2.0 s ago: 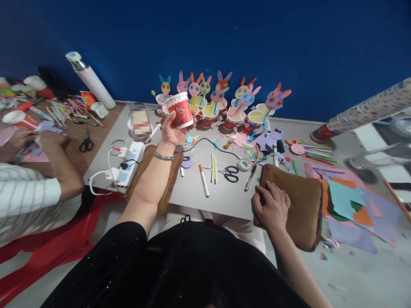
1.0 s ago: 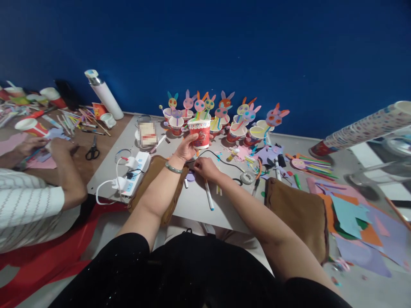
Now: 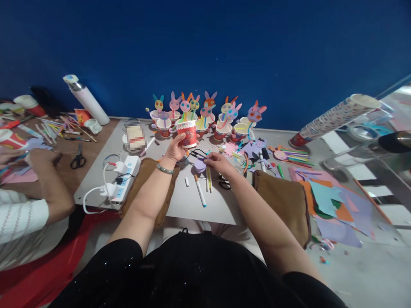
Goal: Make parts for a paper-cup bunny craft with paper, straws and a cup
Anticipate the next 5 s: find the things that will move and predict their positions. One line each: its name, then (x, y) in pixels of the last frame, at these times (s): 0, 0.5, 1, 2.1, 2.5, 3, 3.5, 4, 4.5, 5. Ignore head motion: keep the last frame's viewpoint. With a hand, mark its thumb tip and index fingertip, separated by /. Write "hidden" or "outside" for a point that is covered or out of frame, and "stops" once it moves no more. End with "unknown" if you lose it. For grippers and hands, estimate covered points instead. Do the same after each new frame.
red paper cup: (187, 133) (187, 133) (185, 132) (179, 128) (180, 128) (180, 128) (175, 125) (175, 126) (178, 127) (179, 128)
small dark thread snips: (199, 155) (201, 162) (211, 160) (181, 202) (184, 198) (197, 181) (189, 193) (181, 202) (176, 199) (216, 189)
purple paper bunny head: (200, 165) (203, 167) (202, 172) (199, 170) (199, 170) (201, 169) (189, 179) (180, 183) (180, 189) hidden
yellow and pale straw pieces: (209, 179) (209, 179) (209, 179) (209, 179) (209, 179) (206, 171) (205, 166) (211, 173) stops
left hand: (186, 132)/(194, 131) (186, 131)/(193, 131) (183, 129)/(191, 128) (174, 124)/(186, 123) (176, 124)/(187, 123) (175, 124)/(185, 123) (170, 123)/(180, 120) (171, 123)/(183, 121) (173, 124)/(185, 122) (174, 125)/(185, 122)
right hand: (203, 161)/(205, 161) (206, 163)/(207, 163) (204, 162)/(210, 163) (184, 193)/(182, 194) (187, 188)/(189, 190) (205, 176)/(204, 176) (196, 177)/(196, 182) (182, 193)/(181, 195) (183, 196)/(179, 198) (213, 189)/(214, 191)

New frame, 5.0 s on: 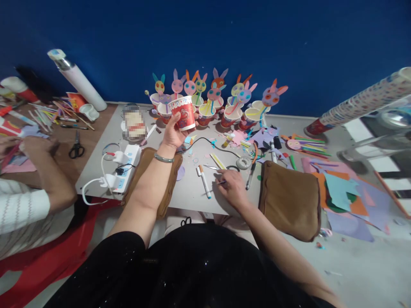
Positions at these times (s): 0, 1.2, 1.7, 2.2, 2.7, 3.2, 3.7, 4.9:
small dark thread snips: (222, 181) (294, 125) (276, 136) (257, 149) (236, 163) (238, 164) (228, 182) (226, 160)
purple paper bunny head: hidden (269, 135) (255, 143) (238, 153) (219, 163) (218, 161) (226, 164) (218, 161)
black-handled scissors: (228, 171) (228, 171) (228, 171) (228, 171) (209, 169) (197, 166) stops
yellow and pale straw pieces: (218, 163) (218, 163) (218, 163) (218, 163) (208, 162) (194, 158) stops
left hand: (177, 110)/(189, 107) (183, 112)/(193, 113) (184, 112)/(194, 113) stops
right hand: (218, 181)/(220, 183) (277, 132)/(283, 136) unknown

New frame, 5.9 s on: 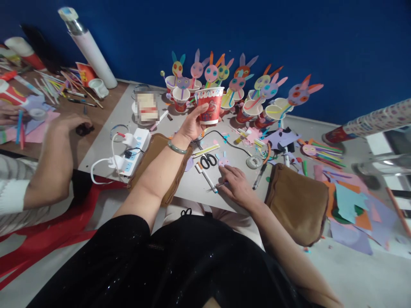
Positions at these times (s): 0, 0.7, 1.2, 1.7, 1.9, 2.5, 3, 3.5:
red paper cup: (209, 105) (209, 105) (210, 106) (212, 110) (217, 112) (220, 113) (222, 116) (227, 120)
small dark thread snips: (217, 187) (214, 183) (261, 183) (294, 189) (284, 184) (269, 192) (273, 184) (258, 168)
left hand: (207, 101)/(218, 102) (207, 100)/(218, 101) (208, 103)/(220, 103) (211, 103)/(221, 105) (217, 108)/(225, 110) (219, 110)/(226, 113) (222, 114)/(228, 114) (228, 120)/(233, 121)
right hand: (220, 184)/(222, 182) (216, 183)/(218, 180) (255, 179)/(260, 181) (286, 183)/(289, 184) (278, 182)/(280, 182) (266, 198)/(272, 200) (263, 191)/(269, 194) (247, 173)/(255, 175)

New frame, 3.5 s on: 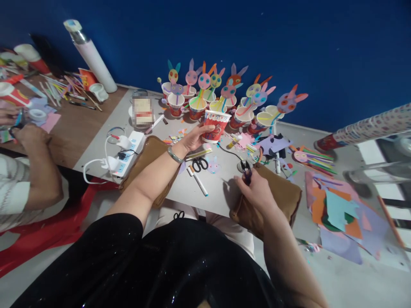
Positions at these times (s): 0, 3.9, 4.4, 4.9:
small dark thread snips: (246, 172) (249, 142) (230, 150) (227, 149)
right hand: (236, 176)/(244, 179) (242, 145)/(240, 151) (236, 151)/(226, 156) (227, 152)/(227, 156)

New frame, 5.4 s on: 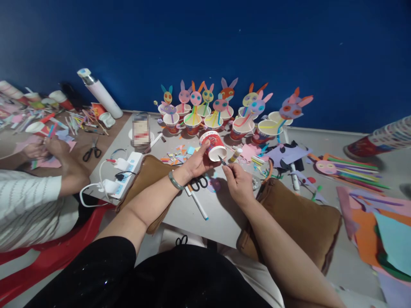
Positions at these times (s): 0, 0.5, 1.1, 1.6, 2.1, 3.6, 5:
left hand: (211, 140)/(219, 145) (211, 140)/(217, 146) (212, 141)/(218, 145) (211, 141)/(219, 146) (212, 142)/(221, 148) (216, 145)/(217, 150) (220, 150)/(217, 151)

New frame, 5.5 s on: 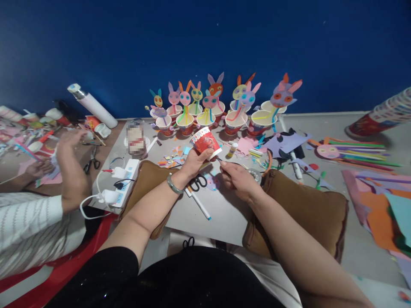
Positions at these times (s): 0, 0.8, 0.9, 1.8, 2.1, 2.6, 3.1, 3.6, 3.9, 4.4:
left hand: (213, 148)/(213, 150) (213, 148)/(212, 150) (213, 149)/(212, 151) (213, 148)/(212, 150) (214, 148)/(212, 149) (214, 148)/(212, 150) (215, 149)/(213, 150) (198, 134)/(208, 143) (198, 135)/(209, 144) (204, 138)/(212, 144)

